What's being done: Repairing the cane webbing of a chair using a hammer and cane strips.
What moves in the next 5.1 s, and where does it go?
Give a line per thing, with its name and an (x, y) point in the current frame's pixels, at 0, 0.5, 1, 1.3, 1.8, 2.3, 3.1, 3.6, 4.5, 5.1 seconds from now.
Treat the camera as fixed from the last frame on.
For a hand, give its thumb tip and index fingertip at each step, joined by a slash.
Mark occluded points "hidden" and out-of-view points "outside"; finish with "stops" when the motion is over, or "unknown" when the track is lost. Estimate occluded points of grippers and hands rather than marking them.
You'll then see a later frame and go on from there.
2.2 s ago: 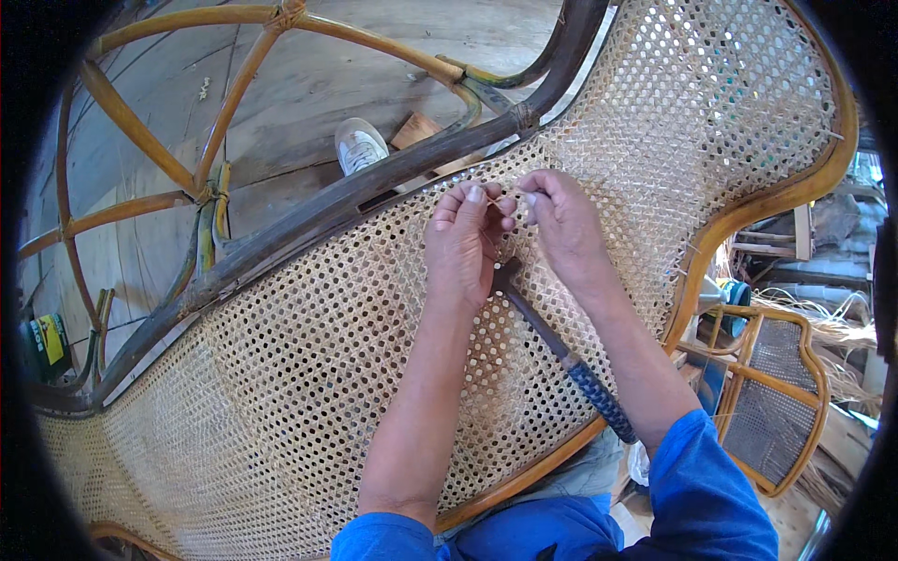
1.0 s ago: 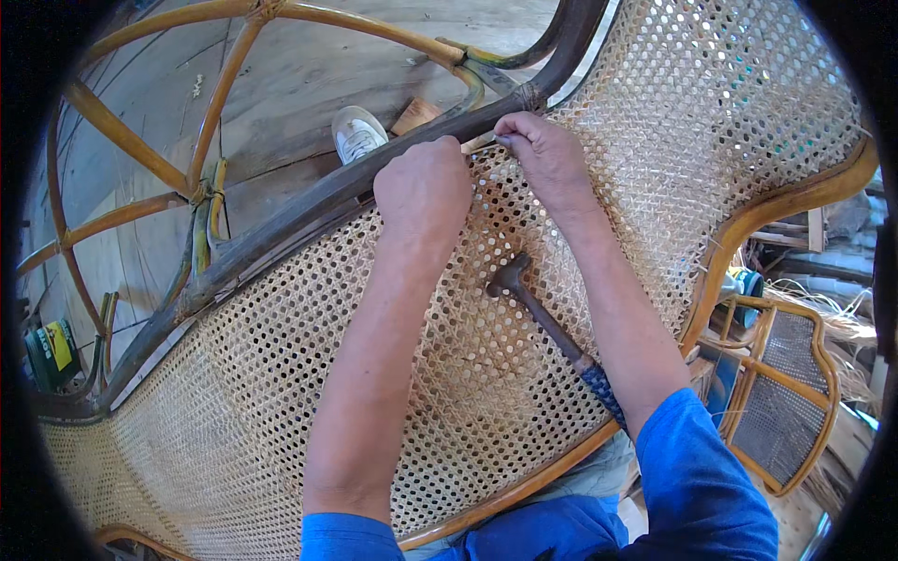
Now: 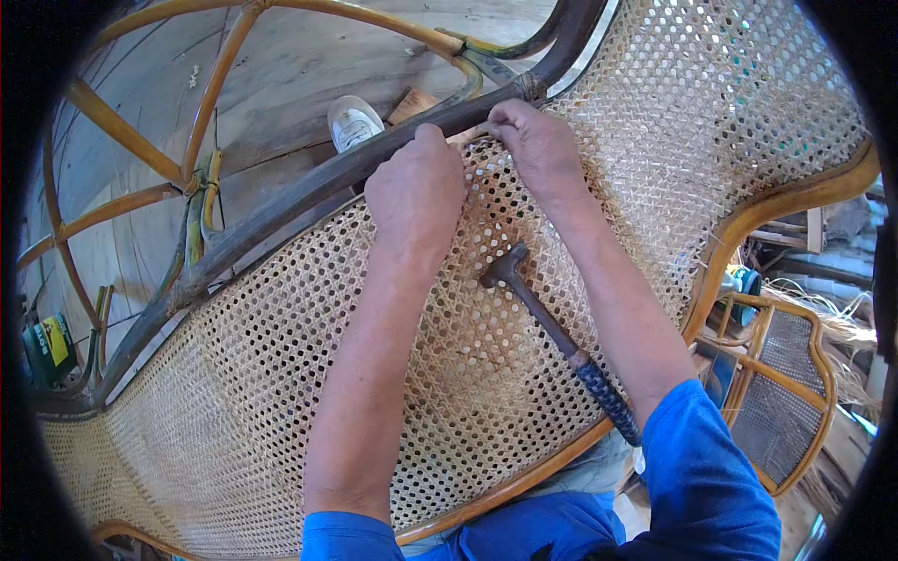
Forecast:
hammer with blue wrapped grip: (570, 351) (570, 351) (570, 351) (570, 351) (570, 351) (570, 351) (570, 351) (588, 310) (579, 224) (575, 225)
right hand: (495, 129)/(496, 118) (494, 122)/(496, 119) (499, 124)/(491, 123) (506, 133)/(491, 127) (504, 133)/(492, 130) (508, 132)/(498, 132) (536, 165)/(532, 152) (605, 365)/(607, 344) (581, 259)/(584, 277) (578, 251)/(579, 271)

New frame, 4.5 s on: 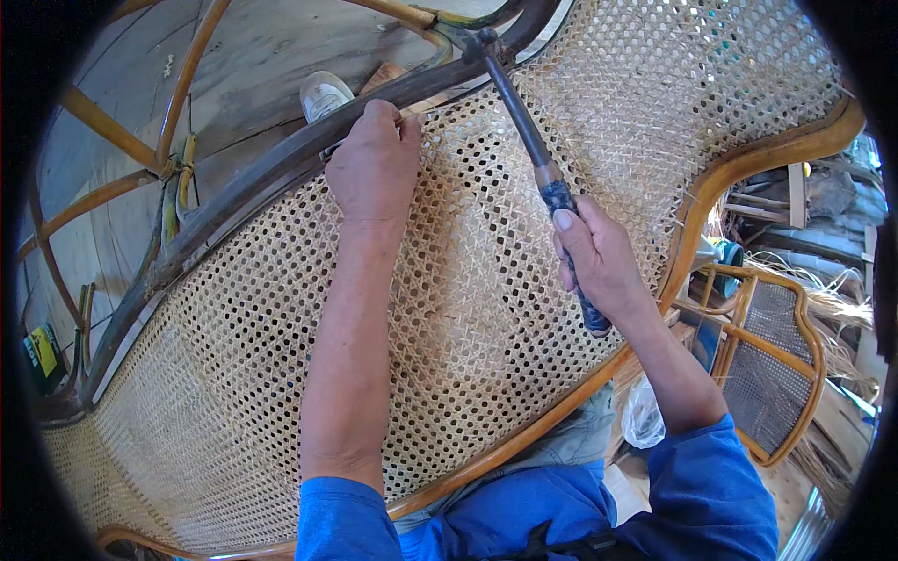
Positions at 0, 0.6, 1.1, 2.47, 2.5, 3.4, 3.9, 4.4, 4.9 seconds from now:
hammer with blue wrapped grip: (549, 178) (545, 179) (571, 207) (597, 167) (592, 166) (572, 154) (572, 154) (564, 159) (576, 158)
left hand: (414, 119)/(390, 128) (412, 121)/(389, 125) (407, 122)/(386, 121) (472, 93)/(444, 64) (473, 92)/(446, 63) (475, 89)/(440, 61) (471, 87)/(444, 56) (459, 87)/(431, 59) (474, 91)/(441, 59)
right hand: (553, 214)/(557, 233) (549, 207)/(552, 229) (580, 255)/(580, 261) (588, 203)/(592, 191) (581, 199)/(585, 189) (563, 175)/(570, 175) (560, 175)/(571, 184) (554, 171)/(567, 179) (562, 174)/(574, 187)

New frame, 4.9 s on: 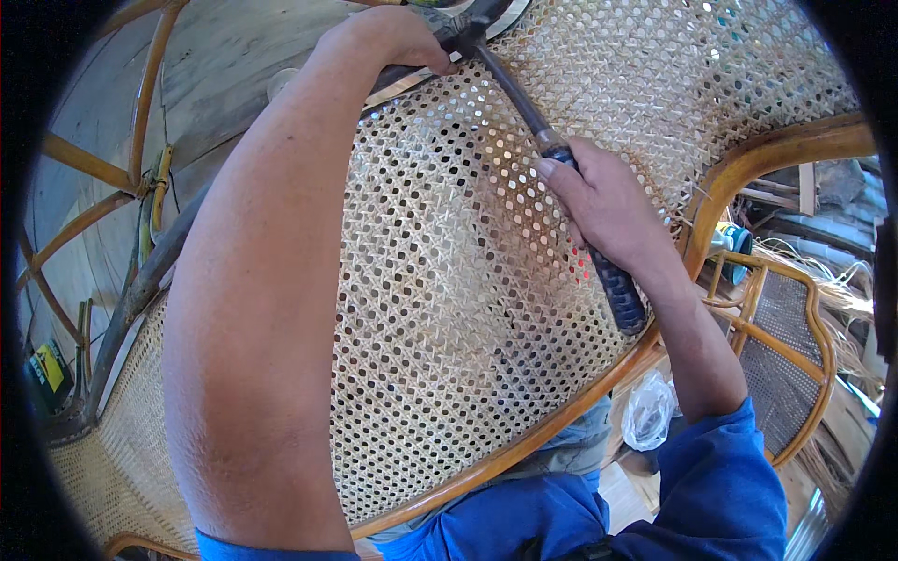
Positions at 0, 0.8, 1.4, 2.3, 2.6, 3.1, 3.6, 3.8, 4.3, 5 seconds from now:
hammer with blue wrapped grip: (554, 147) (674, 324) (684, 391) (585, 462) stops
thin metal awl: hidden hidden hidden (632, 444) (632, 438) (662, 450) (615, 424) (475, 272) (451, 168) (448, 162)
left hand: (442, 75)/(406, 44) (486, 437)/(479, 424) (431, 459)/(424, 453) (450, 453)/(479, 455) (511, 456)/(511, 457) (592, 492)/(584, 481) (570, 437)/(560, 430) (457, 290)/(427, 307) (434, 190)/(404, 208) (430, 188)/(396, 202)
right hand: (541, 166)/(559, 180) (660, 298)/(647, 287) (637, 368)/(630, 339) (563, 459)/(566, 452) (615, 429)/(617, 426) (635, 471)/(635, 463) (619, 387)/(621, 377) (579, 278)/(581, 257) (497, 210)/(491, 194) (507, 189)/(499, 162)

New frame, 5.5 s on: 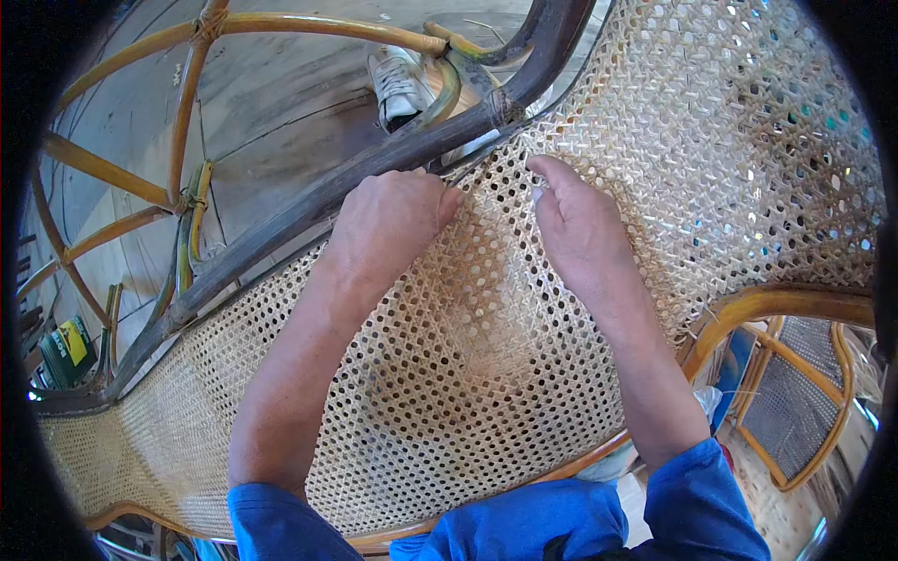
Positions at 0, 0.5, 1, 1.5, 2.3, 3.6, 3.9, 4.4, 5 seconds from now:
thin metal awl: (470, 167) (469, 160) (470, 158) (443, 167) (665, 380) (596, 445) stops
clear plastic bag of pegs: (676, 421) (676, 421) (676, 421) (676, 421) (676, 421) (654, 406) (657, 409) (662, 412) (654, 405)
left hand: (455, 196)/(426, 203) (451, 191)/(419, 197) (455, 185)/(424, 194) (443, 201)/(414, 229) (690, 393)/(667, 389) (631, 392)/(635, 424) stops
right hand: (542, 193)/(534, 163) (542, 187)/(530, 157) (541, 174)/(520, 139) (543, 205)/(537, 180) (661, 398)/(657, 394) (643, 409)/(644, 403) (646, 410)/(649, 406) (661, 418)/(660, 413) (647, 413)/(648, 406)

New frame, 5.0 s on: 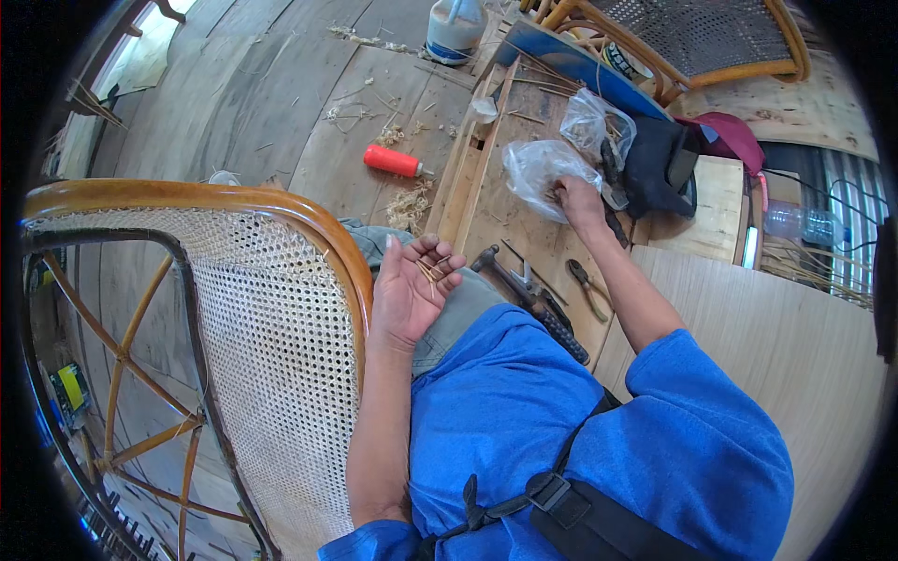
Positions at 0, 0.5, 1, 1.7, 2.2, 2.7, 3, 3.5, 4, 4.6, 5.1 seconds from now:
clear plastic bag of pegs: (550, 178) (553, 170) (561, 172) (536, 172) (520, 186) stops
left hand: (388, 237)/(433, 240) (388, 235)/(432, 240) (391, 237)/(434, 240) (408, 241)/(429, 253) (254, 326)/(267, 328) (251, 322)/(261, 313) stops
right hand: (562, 190)/(557, 184) (570, 182)/(570, 175) (571, 186)/(569, 180) (554, 174)/(549, 174) (253, 273)/(250, 268) (183, 254)/(183, 252) (192, 256)/(191, 254) stops

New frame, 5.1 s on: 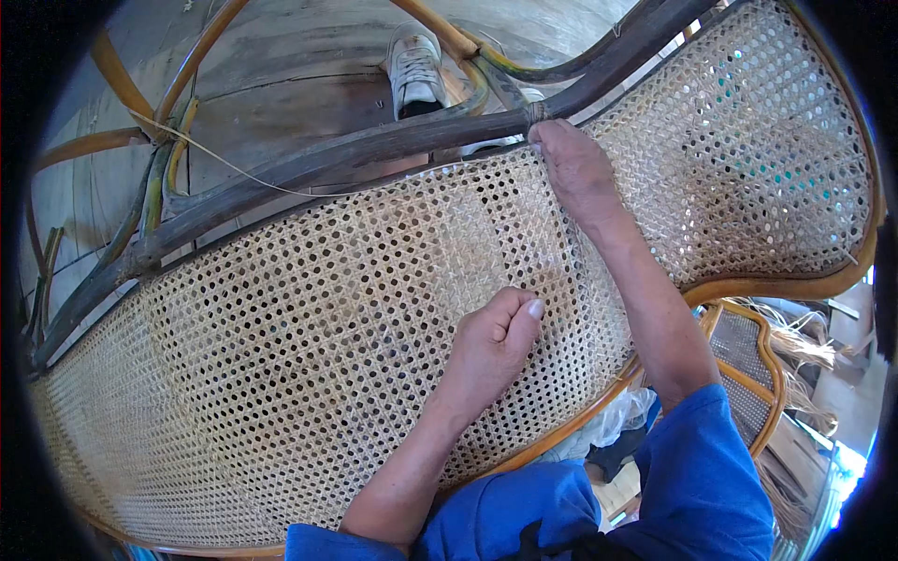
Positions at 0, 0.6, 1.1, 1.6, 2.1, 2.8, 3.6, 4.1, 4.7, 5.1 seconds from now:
left hand: (534, 307)/(536, 308) (533, 300)/(536, 307) (536, 300)/(535, 304) (536, 298)/(535, 303) (537, 298)/(537, 305) (537, 296)/(540, 301) (538, 296)/(540, 304) (538, 295)/(540, 304) (536, 291)/(540, 300) (516, 280)/(518, 287)
right hand: (545, 144)/(538, 140) (539, 147)/(532, 143) (543, 145)/(536, 136) (545, 148)/(537, 141) (540, 147)/(539, 143) (536, 139)/(533, 130) (546, 146)/(531, 136) (540, 140)/(532, 132) (555, 144)/(544, 125) (590, 430)/(589, 426)

